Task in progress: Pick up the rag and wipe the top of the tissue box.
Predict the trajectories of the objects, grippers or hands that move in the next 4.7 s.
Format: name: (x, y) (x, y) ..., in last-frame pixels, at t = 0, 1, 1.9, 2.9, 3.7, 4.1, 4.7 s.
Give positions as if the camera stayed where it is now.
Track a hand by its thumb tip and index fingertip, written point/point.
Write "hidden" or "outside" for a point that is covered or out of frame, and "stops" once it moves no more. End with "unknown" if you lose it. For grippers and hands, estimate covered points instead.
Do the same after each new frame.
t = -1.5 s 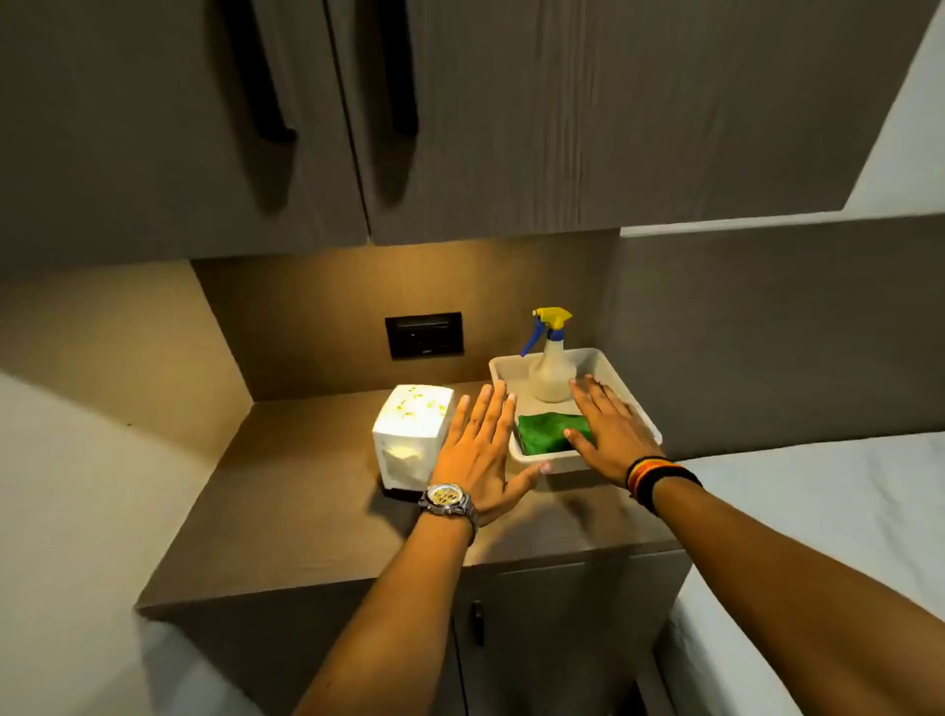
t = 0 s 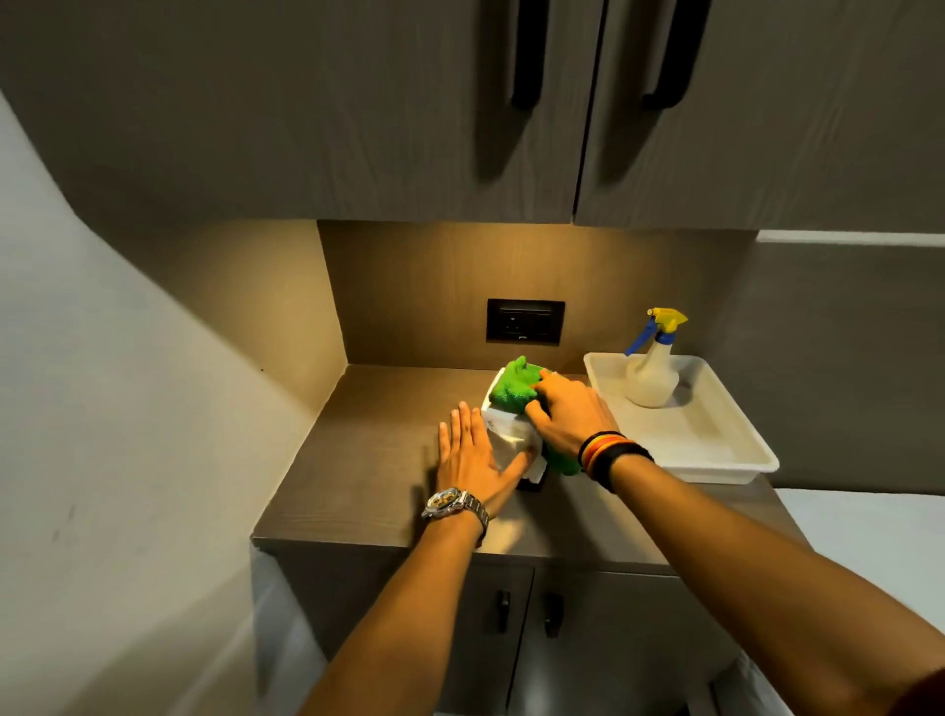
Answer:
green rag: (520, 388) (541, 381) (523, 372) (543, 383) (526, 375) (550, 398) (584, 410)
left hand: (528, 448)/(472, 403) (533, 460)/(484, 411) (560, 438)/(486, 398) (540, 441)/(490, 411) (538, 434)/(491, 410) (539, 443)/(492, 408) (510, 435)/(491, 401)
right hand: (532, 404)/(536, 402) (539, 396)/(533, 371) (529, 388)/(523, 359) (554, 396)/(544, 367) (532, 383)/(525, 360) (567, 407)/(560, 377) (598, 378)/(584, 375)

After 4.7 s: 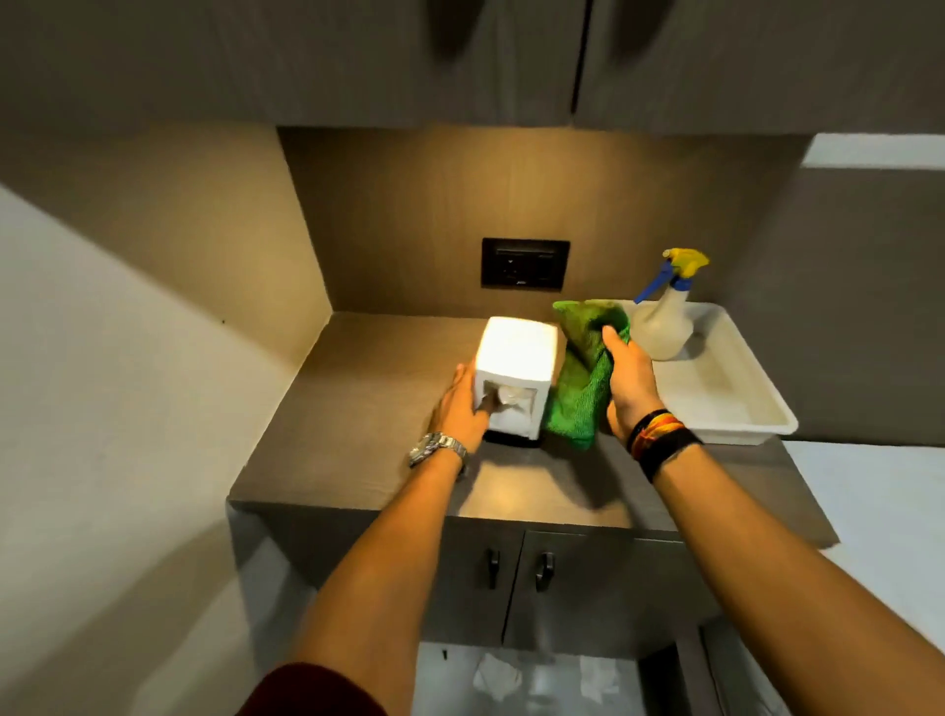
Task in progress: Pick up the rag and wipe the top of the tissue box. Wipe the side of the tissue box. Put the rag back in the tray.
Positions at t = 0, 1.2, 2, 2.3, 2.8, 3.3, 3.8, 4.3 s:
green rag: (583, 369) (547, 404) (540, 413) (542, 409) (541, 420) (550, 407) (550, 420) (716, 350)
left hand: (502, 393)/(482, 356) (534, 353)/(534, 324) (534, 353)/(533, 325) (535, 353)/(535, 325) (534, 355)/(534, 326) (534, 353)/(534, 323) (535, 353)/(532, 323) (584, 337)/(580, 303)
right hand: (602, 331)/(586, 327) (544, 410)/(549, 374) (539, 421)/(537, 395) (535, 428)/(532, 392) (546, 421)/(540, 392) (524, 434)/(555, 389) (536, 445)/(554, 392) (729, 333)/(702, 303)

